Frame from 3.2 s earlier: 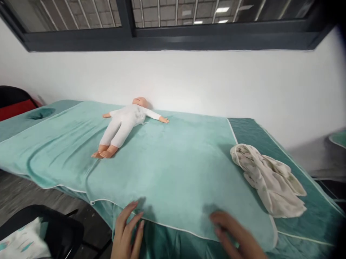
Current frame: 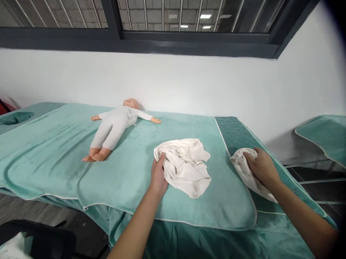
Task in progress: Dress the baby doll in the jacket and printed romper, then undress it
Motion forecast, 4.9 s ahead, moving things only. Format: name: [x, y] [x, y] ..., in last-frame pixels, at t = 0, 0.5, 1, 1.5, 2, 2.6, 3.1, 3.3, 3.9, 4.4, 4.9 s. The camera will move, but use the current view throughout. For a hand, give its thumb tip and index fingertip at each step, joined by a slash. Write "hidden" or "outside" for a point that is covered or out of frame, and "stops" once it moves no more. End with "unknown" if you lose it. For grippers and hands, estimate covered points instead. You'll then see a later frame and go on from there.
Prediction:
cream printed baby jacket: [185, 165] [183, 152] [179, 141] [181, 152] [178, 155] [179, 145] [180, 145] [180, 146] [172, 146] [169, 145] [180, 145]
left hand: [164, 153]/[167, 148] [184, 129]/[190, 130] [138, 127]/[144, 121] [153, 129]/[149, 127] [168, 143]/[170, 137] [173, 131]/[167, 126] [172, 131]/[167, 126] [173, 131]/[167, 128] [157, 142]/[159, 138] [145, 152]/[147, 145] [170, 158]/[172, 157]
right hand: [245, 152]/[250, 147] [191, 132]/[182, 128] [227, 128]/[213, 124] [207, 130]/[205, 128] [188, 143]/[188, 138] [185, 134]/[189, 127] [185, 133]/[189, 127] [185, 134]/[188, 129] [171, 136]/[172, 130] [162, 130]/[164, 127] [176, 132]/[175, 129]

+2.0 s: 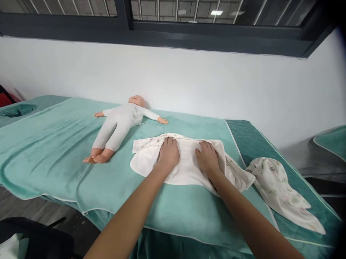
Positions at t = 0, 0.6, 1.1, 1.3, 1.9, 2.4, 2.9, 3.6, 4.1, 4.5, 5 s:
cream printed baby jacket: [188, 161] [189, 150] [189, 150] [189, 151] [184, 152] [180, 152] [191, 151] [186, 151] [188, 151] [186, 152] [184, 154]
left hand: [177, 146]/[179, 140] [181, 133]/[175, 127] [181, 133]/[175, 127] [181, 133]/[175, 129] [165, 145]/[168, 140] [151, 155]/[154, 147] [179, 165]/[181, 163] [149, 149]/[144, 143] [137, 134]/[142, 129] [153, 136]/[155, 131] [156, 136]/[157, 133]
right hand: [198, 148]/[198, 142] [195, 136]/[199, 129] [195, 136]/[199, 129] [194, 137]/[198, 131] [180, 138]/[180, 132] [170, 131]/[172, 128] [185, 134]/[184, 130] [174, 132]/[173, 130] [171, 137]/[167, 135] [168, 139]/[166, 132] [168, 138]/[169, 131]

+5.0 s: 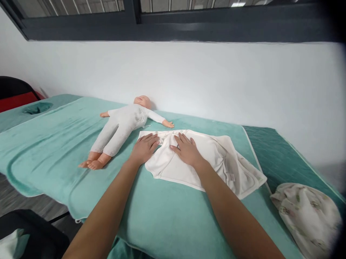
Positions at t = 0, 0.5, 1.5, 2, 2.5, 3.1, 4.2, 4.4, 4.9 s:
cream printed baby jacket: [189, 165] [193, 158] [185, 154] [186, 155] [185, 153] [185, 154] [189, 155] stops
left hand: [158, 142]/[161, 138] [156, 162]/[160, 159] [217, 163]/[209, 144] [208, 149]/[205, 144] [225, 147]/[220, 137] [226, 156]/[218, 141] [242, 175]/[235, 162] [255, 191]/[250, 180] [239, 179]/[239, 173]
right hand: [172, 145]/[174, 136] [248, 157]/[250, 161] [256, 166]/[261, 171] [274, 159]/[274, 154] [276, 152]/[274, 146] [270, 158]/[266, 150] [231, 136]/[230, 138] [231, 137]/[228, 137] [228, 144]/[229, 142]

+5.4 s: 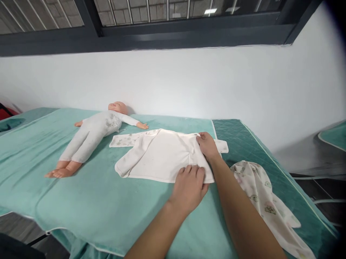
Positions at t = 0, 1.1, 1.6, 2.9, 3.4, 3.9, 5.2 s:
baby doll in white bodysuit: [102, 124] [102, 124] [102, 124] [102, 124] [102, 124] [104, 126] [171, 149]
cream printed baby jacket: [164, 156] [163, 155] [163, 156] [163, 156] [151, 164] [151, 164] [146, 166]
left hand: [206, 184]/[204, 174] [205, 178]/[198, 183] [199, 170]/[194, 171] [162, 173]/[162, 178] [72, 137]/[73, 137] [82, 127]/[94, 134] [144, 146]/[145, 143]
right hand: [197, 136]/[197, 136] [202, 140]/[200, 136] [190, 142]/[192, 145] [196, 158]/[195, 148] [118, 118]/[130, 116] [109, 109]/[123, 109] [137, 137]/[141, 134]

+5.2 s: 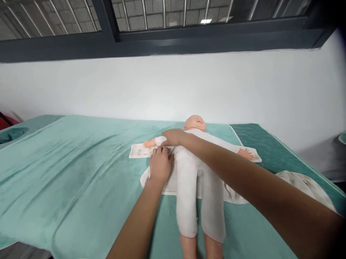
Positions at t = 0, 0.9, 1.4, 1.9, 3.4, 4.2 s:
baby doll in white bodysuit: [198, 157] [210, 162] [207, 162] [198, 164] stops
cream printed baby jacket: [172, 176] [174, 172] [176, 173] [176, 172] [177, 152] [181, 158]
left hand: [170, 155]/[169, 151] [152, 142]/[152, 144] [165, 145]/[168, 146] [165, 146]/[165, 148] [166, 180]/[165, 168] [189, 195]/[195, 187]
right hand: [161, 144]/[164, 141] [171, 147]/[176, 145] [173, 143]/[175, 140] [230, 144]/[228, 144] [217, 149]/[213, 145] [192, 133]/[191, 130]

